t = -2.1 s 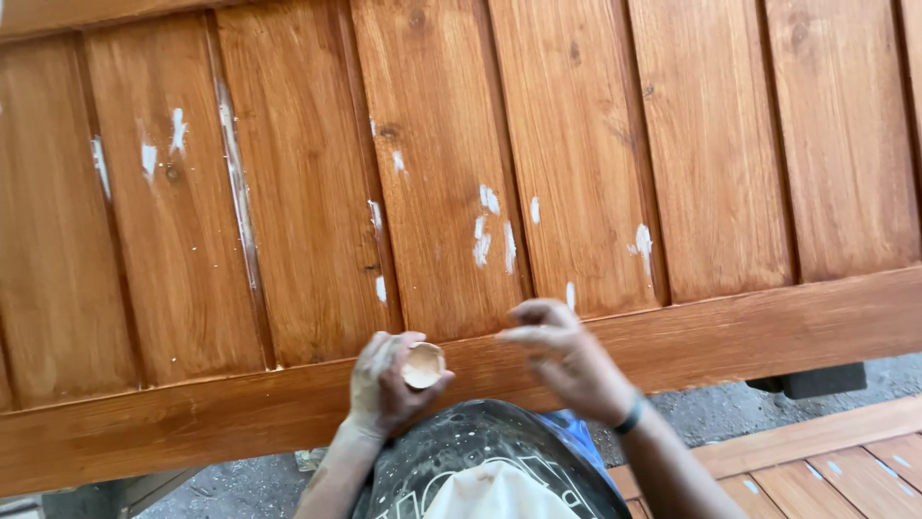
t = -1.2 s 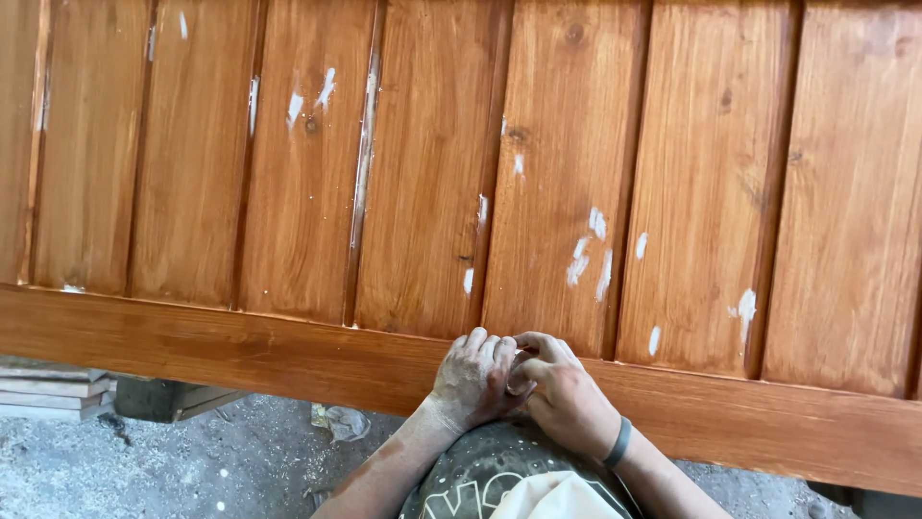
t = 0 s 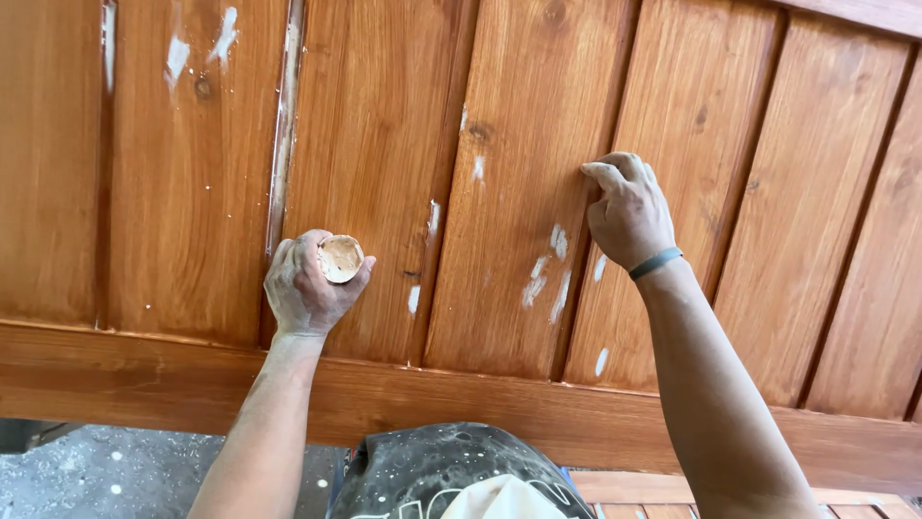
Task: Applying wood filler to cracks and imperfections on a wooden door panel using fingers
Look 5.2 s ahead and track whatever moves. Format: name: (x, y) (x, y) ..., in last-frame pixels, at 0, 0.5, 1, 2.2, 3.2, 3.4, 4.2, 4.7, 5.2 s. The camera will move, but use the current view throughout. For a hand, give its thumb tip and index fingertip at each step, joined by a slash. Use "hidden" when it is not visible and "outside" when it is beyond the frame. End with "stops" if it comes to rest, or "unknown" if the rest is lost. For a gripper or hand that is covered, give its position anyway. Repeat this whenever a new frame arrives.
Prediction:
small round cup of wood filler: (339, 259) (339, 257) (338, 261) (342, 259) (419, 436) (413, 428) (172, 129) (178, 112) (178, 113)
left hand: (369, 258)/(327, 236) (370, 258)/(327, 237) (368, 262)/(324, 238) (372, 259)/(329, 237) (427, 431)/(403, 411) (415, 424)/(396, 407) (202, 142)/(168, 119) (205, 111)/(163, 94) (207, 116)/(160, 97)
right hand: (609, 203)/(586, 169) (608, 200)/(582, 172) (609, 199)/(580, 174) (517, 303)/(500, 277) (449, 461)/(412, 457) (438, 455)/(406, 447) (385, 164)/(362, 128) (375, 52)/(341, 18) (365, 52)/(332, 30)

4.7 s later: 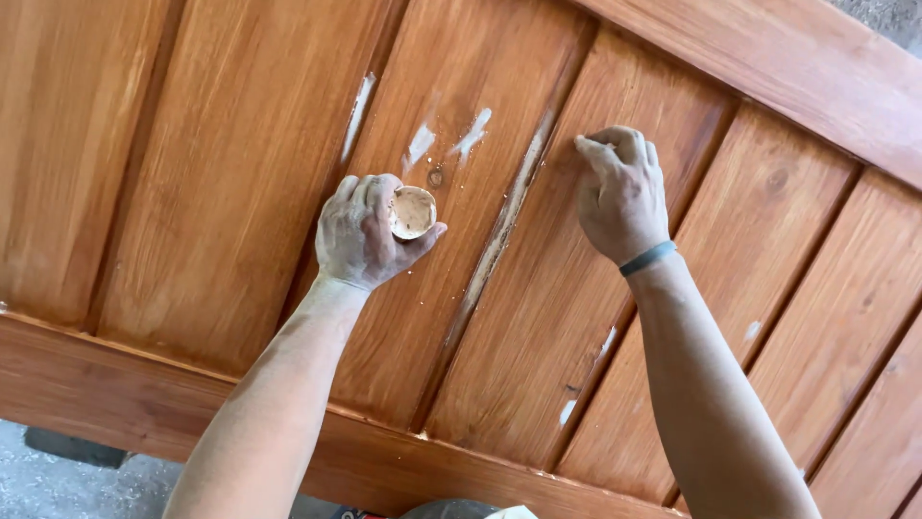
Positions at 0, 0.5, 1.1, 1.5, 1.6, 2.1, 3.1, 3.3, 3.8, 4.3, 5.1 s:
small round cup of wood filler: (411, 212) (407, 211) (406, 216) (407, 216) (407, 216) (405, 219) (498, 413) (558, 503) outside outside (701, 309)
left hand: (439, 218)/(399, 190) (435, 220)/(393, 191) (434, 221)/(393, 192) (435, 222)/(392, 193) (433, 222)/(392, 192) (431, 225)/(393, 193) (523, 424)/(515, 387) (567, 509)/(565, 478) outside outside (722, 312)/(689, 289)
right hand: (601, 184)/(578, 144) (589, 180)/(561, 150) (612, 163)/(576, 145) (604, 157)/(576, 124) (598, 154)/(574, 137) (608, 132)/(593, 118) outside/(574, 477) outside outside outside (836, 261)/(821, 230)

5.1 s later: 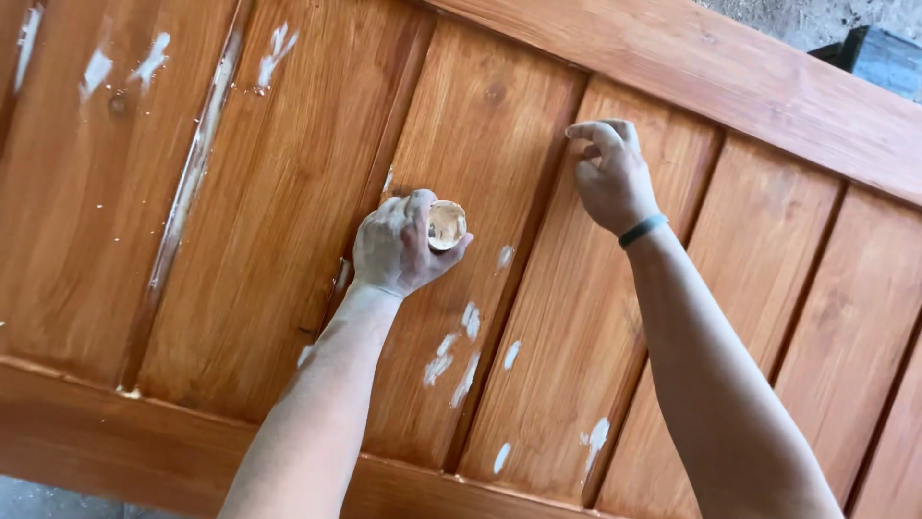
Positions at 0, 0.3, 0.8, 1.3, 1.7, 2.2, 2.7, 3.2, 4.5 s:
small round cup of wood filler: (444, 225) (445, 216) (444, 212) (437, 217) (437, 213) stops
right hand: (591, 170)/(570, 139) (582, 152)/(563, 130) (582, 132)/(560, 128) (705, 251)/(696, 228) (676, 357)/(657, 323) (665, 371)/(645, 343) (673, 366)/(649, 343) (669, 367)/(648, 344) (653, 344)/(637, 318)

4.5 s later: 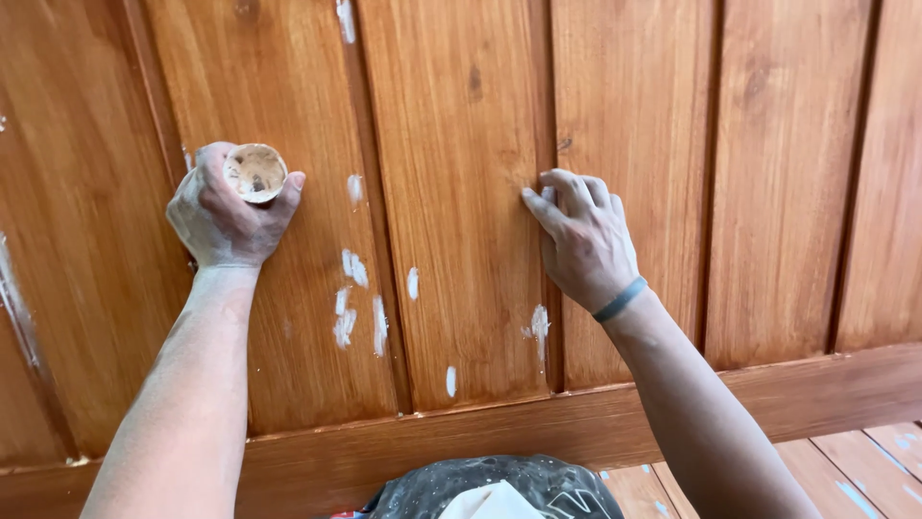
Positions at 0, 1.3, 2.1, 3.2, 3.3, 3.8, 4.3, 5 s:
right hand: (550, 216)/(522, 195) (559, 250)/(531, 229) (569, 253)/(533, 239) (544, 313)/(555, 283) (544, 312)/(555, 283) (576, 322)/(560, 300) (691, 302)/(673, 270) (683, 293)/(666, 268)

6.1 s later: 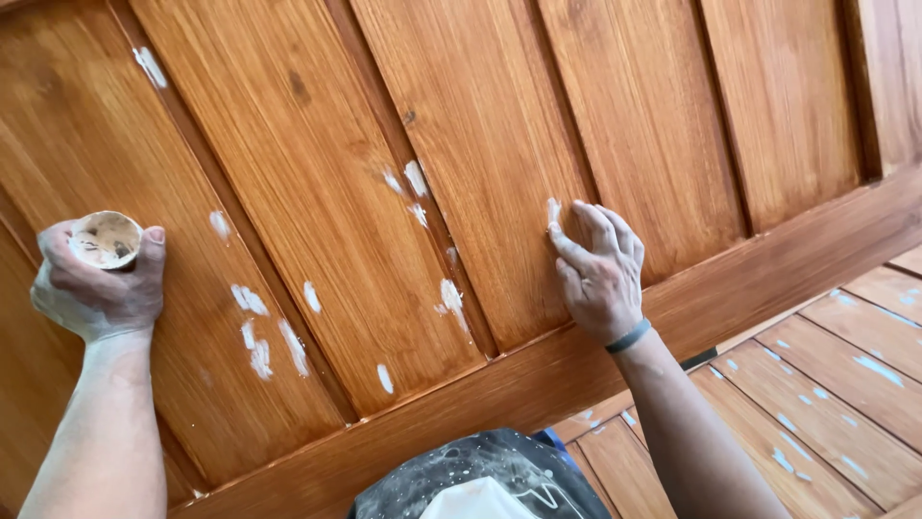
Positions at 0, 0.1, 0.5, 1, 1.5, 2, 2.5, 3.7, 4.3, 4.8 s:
small round cup of wood filler: (105, 241) (104, 238) (100, 249) (435, 410) (527, 462) (507, 469) (516, 503) (568, 335) (567, 332) (537, 332)
left hand: (164, 219)/(88, 224) (165, 221)/(88, 226) (160, 233)/(82, 236) (471, 417)/(434, 388) (534, 466)/(513, 452) (520, 487)/(484, 459) (520, 507)/(491, 480) (610, 334)/(559, 322) (614, 332)/(563, 324) (582, 319)/(534, 323)
right hand: (560, 257)/(546, 220) (557, 253)/(549, 216) (555, 244)/(552, 205) (566, 390)/(551, 383) (548, 482)/(520, 471) (532, 465)/(511, 459) (537, 494)/(517, 489) (836, 289)/(794, 261) (843, 320)/(803, 294) (912, 342)/(878, 307)

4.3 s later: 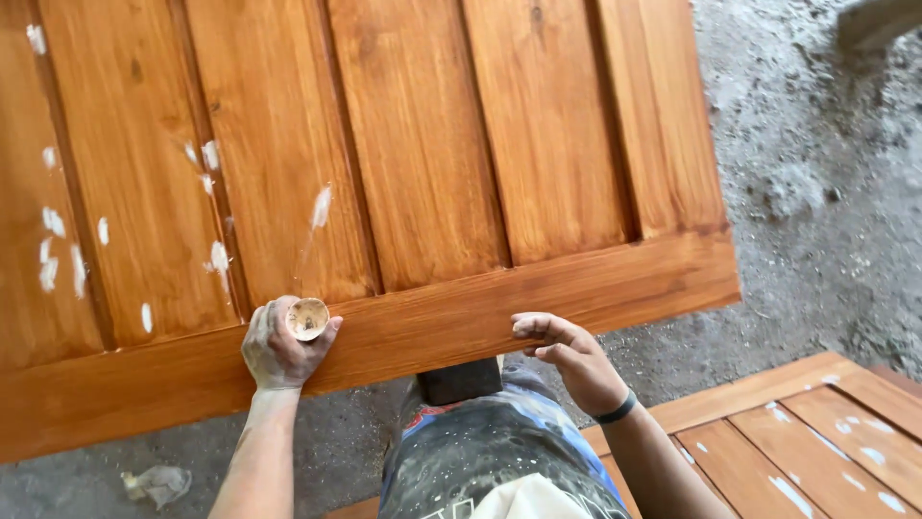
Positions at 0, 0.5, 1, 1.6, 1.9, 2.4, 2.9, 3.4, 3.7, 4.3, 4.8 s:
small round cup of wood filler: (307, 319) (297, 318) (579, 296) (516, 225) (535, 227) stops
left hand: (339, 325)/(299, 308) (334, 315)/(292, 309) (618, 293)/(568, 273) (558, 213)/(504, 225) (576, 211)/(512, 220) (655, 239)/(644, 236) (653, 243)/(652, 249) (626, 247)/(630, 252) (620, 243)/(633, 251) (633, 245)/(640, 252) (643, 251)/(649, 255)
right hand: (541, 359)/(519, 329) (624, 402)/(604, 363) (774, 346)/(746, 309) (829, 274)/(803, 248) (762, 253)/(729, 228) (767, 227)/(727, 221) (770, 201)/(738, 207) (717, 154)/(674, 166) (698, 131)/(663, 150) (683, 79)/(654, 107) (668, 99)/(642, 125)

